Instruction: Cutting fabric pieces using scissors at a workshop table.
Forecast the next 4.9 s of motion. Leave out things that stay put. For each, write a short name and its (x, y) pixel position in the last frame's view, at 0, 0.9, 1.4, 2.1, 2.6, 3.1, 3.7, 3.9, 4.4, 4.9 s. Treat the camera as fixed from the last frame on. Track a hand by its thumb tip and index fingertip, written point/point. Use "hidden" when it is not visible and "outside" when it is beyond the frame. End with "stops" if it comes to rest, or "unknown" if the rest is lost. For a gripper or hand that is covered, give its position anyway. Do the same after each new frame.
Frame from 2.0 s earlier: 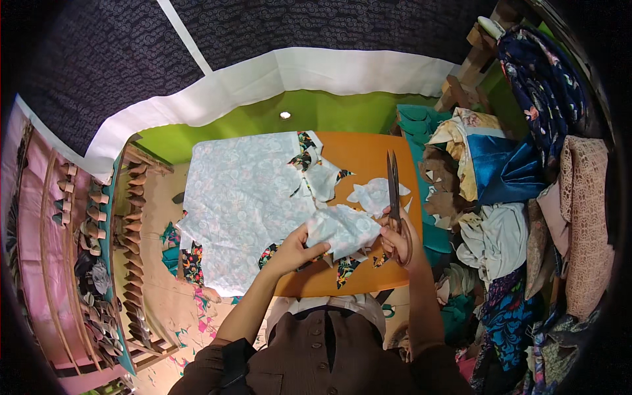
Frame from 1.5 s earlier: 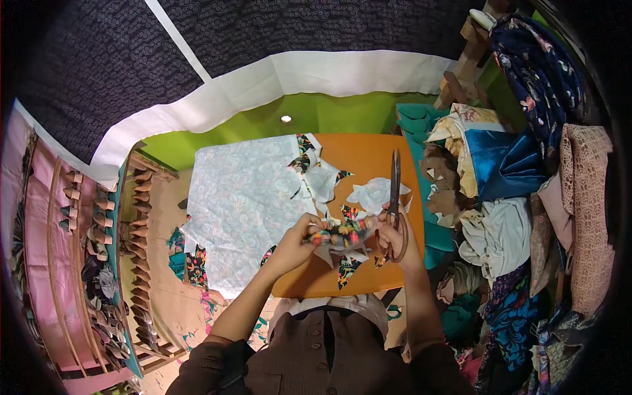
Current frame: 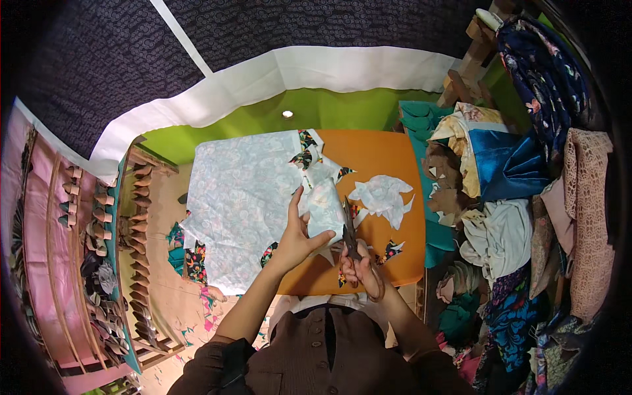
large metal scissors: (353, 247) (350, 254) (353, 251) (358, 252) (363, 251) (359, 253) (354, 254) (353, 253) (348, 257) (340, 258)
small white-backed floral fabric piece: (325, 209) (325, 220) (324, 222) (322, 238) (330, 245) (328, 253) (321, 255) (320, 254) (316, 258) (309, 263)
left hand: (331, 233)/(304, 191) (334, 242)/(309, 196) (329, 240)/(324, 214) (332, 236)/(331, 244) (337, 240)/(332, 243) (337, 246)/(332, 245) (333, 247)/(324, 251) (333, 248)/(324, 249) (326, 253)/(321, 251) (322, 258)/(315, 256)
right hand: (369, 257)/(342, 254) (369, 266)/(340, 263) (369, 262)/(345, 263) (375, 275)/(356, 265) (368, 274)/(362, 262) (366, 284)/(362, 263) (367, 282)/(355, 263) (366, 278)/(352, 263) (357, 266)/(343, 264) (349, 269)/(338, 267)

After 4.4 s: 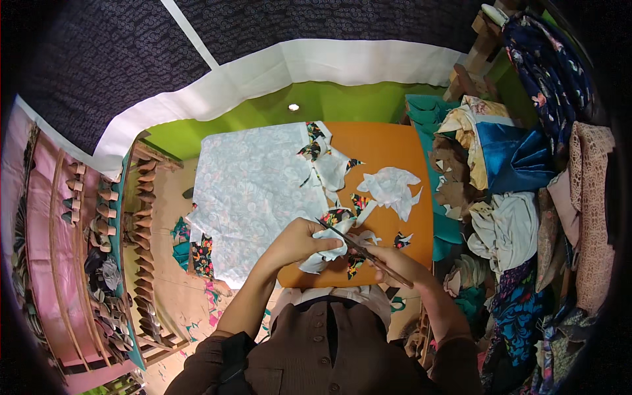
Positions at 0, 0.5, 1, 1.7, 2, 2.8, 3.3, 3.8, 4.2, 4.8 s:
large metal scissors: (358, 248) (350, 250) (340, 248) (337, 251) (351, 248) (367, 219) (383, 210) (392, 210) (395, 211) (381, 222)
small white-backed floral fabric piece: (327, 249) (320, 254) (303, 250) (298, 253) (297, 252) (337, 243) (350, 228) (356, 226) (358, 230) (332, 210)
left hand: (338, 243)/(332, 241) (333, 248)/(326, 246) (320, 244)/(314, 242) (315, 248)/(308, 247) (312, 246)/(305, 246) (331, 221)/(340, 227) (348, 241)/(350, 234) (338, 225)/(351, 225) (349, 236)/(358, 233) (348, 225)/(329, 200)
right hand: (368, 257)/(354, 255) (359, 261)/(348, 258) (347, 255)/(336, 258) (344, 262)/(335, 263) (356, 256)/(347, 260) (348, 236)/(354, 222) (363, 217)/(371, 211) (371, 214)/(379, 208) (379, 211)/(388, 211) (374, 228)/(366, 222)

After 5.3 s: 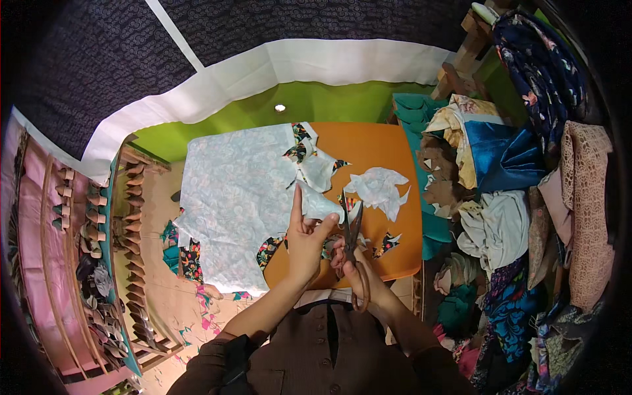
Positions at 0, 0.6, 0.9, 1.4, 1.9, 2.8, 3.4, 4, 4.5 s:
left hand: (334, 218)/(297, 191) (335, 221)/(281, 194) (336, 223)/(279, 196) (333, 222)/(272, 194) (337, 226)/(271, 185) (340, 231)/(267, 186) (341, 232)/(267, 186) (345, 236)/(272, 185) (345, 238)/(273, 188)
right hand: (344, 264)/(336, 245) (347, 263)/(336, 254) (346, 263)/(336, 257) (350, 268)/(340, 260) (356, 266)/(345, 264) (358, 263)/(349, 263) (368, 277)/(350, 265) (369, 274)/(350, 267) (374, 271)/(353, 269)

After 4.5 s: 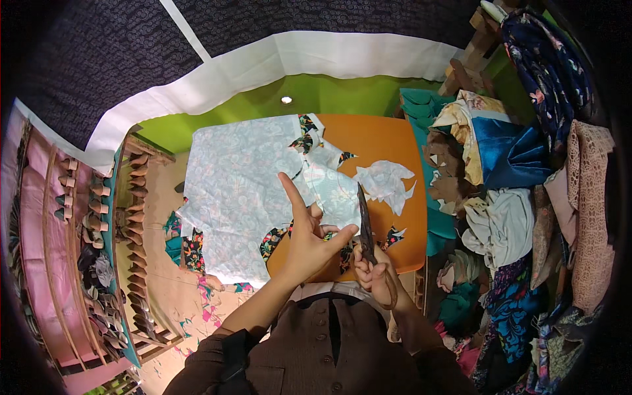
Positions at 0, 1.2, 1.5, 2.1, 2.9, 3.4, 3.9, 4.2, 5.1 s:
small white-backed floral fabric piece: (332, 196) (336, 206) (338, 205) (337, 206) (343, 212) (340, 214) (337, 216) (339, 218) (342, 222)
left hand: (350, 229)/(278, 176) (343, 223)/(292, 175) (345, 220)/(293, 176) (349, 222)/(293, 181) (353, 228)/(299, 177) (350, 232)/(300, 174) (345, 230)/(310, 177) (347, 226)/(302, 181) (349, 226)/(337, 205)
right hand: (379, 263)/(357, 261) (358, 274)/(356, 252) (363, 278)/(356, 254) (367, 267)/(352, 254) (380, 270)/(354, 255) (379, 268)/(355, 258) (366, 272)/(352, 254) (362, 271)/(353, 257) (359, 268)/(355, 250)

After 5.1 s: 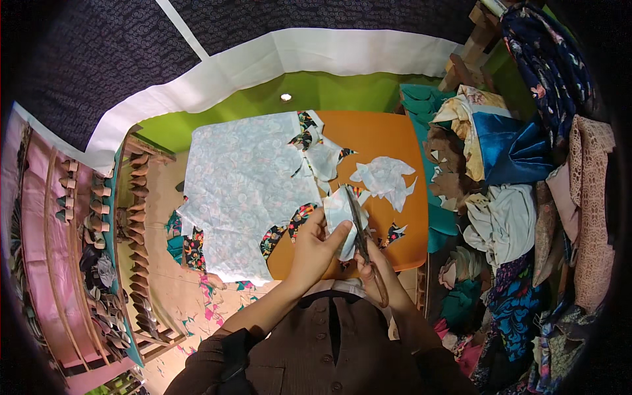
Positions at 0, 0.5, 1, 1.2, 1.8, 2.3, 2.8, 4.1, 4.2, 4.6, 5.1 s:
large metal scissors: (361, 241) (363, 243) (361, 240) (360, 240) (360, 242) (359, 243) (356, 242) (327, 251) (322, 252) (311, 251) (305, 255)
small white-backed floral fabric piece: (342, 219) (342, 215) (343, 224) (342, 225) (344, 228) (342, 229) (343, 227) (311, 227) (307, 229) (297, 231) (289, 233)
left hand: (348, 223)/(337, 202) (342, 221)/(337, 219) (345, 222)/(335, 225) (344, 225)/(332, 229) (346, 230)/(336, 230) (342, 227)/(332, 227) (341, 227)/(336, 226) (309, 228)/(308, 223) (305, 231)/(304, 225) (294, 236)/(294, 232) (288, 234)/(287, 229)
right hand: (360, 266)/(355, 247) (369, 263)/(352, 239) (367, 268)/(351, 241) (363, 270)/(351, 241) (365, 265)/(347, 248) (361, 267)/(347, 243) (353, 273)/(348, 242) (329, 282)/(318, 248) (325, 286)/(314, 249) (310, 281)/(300, 256) (293, 283)/(305, 249)

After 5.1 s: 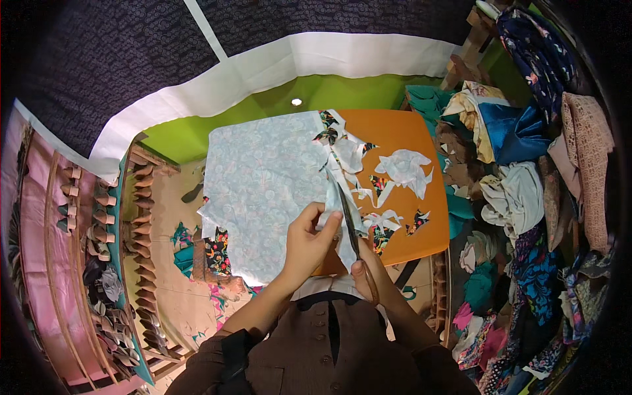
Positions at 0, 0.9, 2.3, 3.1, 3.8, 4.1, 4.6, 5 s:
small white-backed floral fabric piece: (339, 214) (333, 206) (321, 200) (326, 202) (321, 203) (325, 204) (327, 205) (324, 209)
left hand: (339, 215)/(335, 212) (333, 212)/(331, 210) (328, 207)/(328, 204) (335, 211)/(335, 210) (328, 203)/(326, 208) (331, 206)/(329, 210) stops
right hand: (349, 263)/(349, 234) (357, 262)/(337, 233) (343, 262)/(341, 234) (353, 255)/(336, 234) (349, 258)/(334, 236) (354, 248)/(334, 238) (358, 258)/(339, 229) (357, 254)/(338, 235)

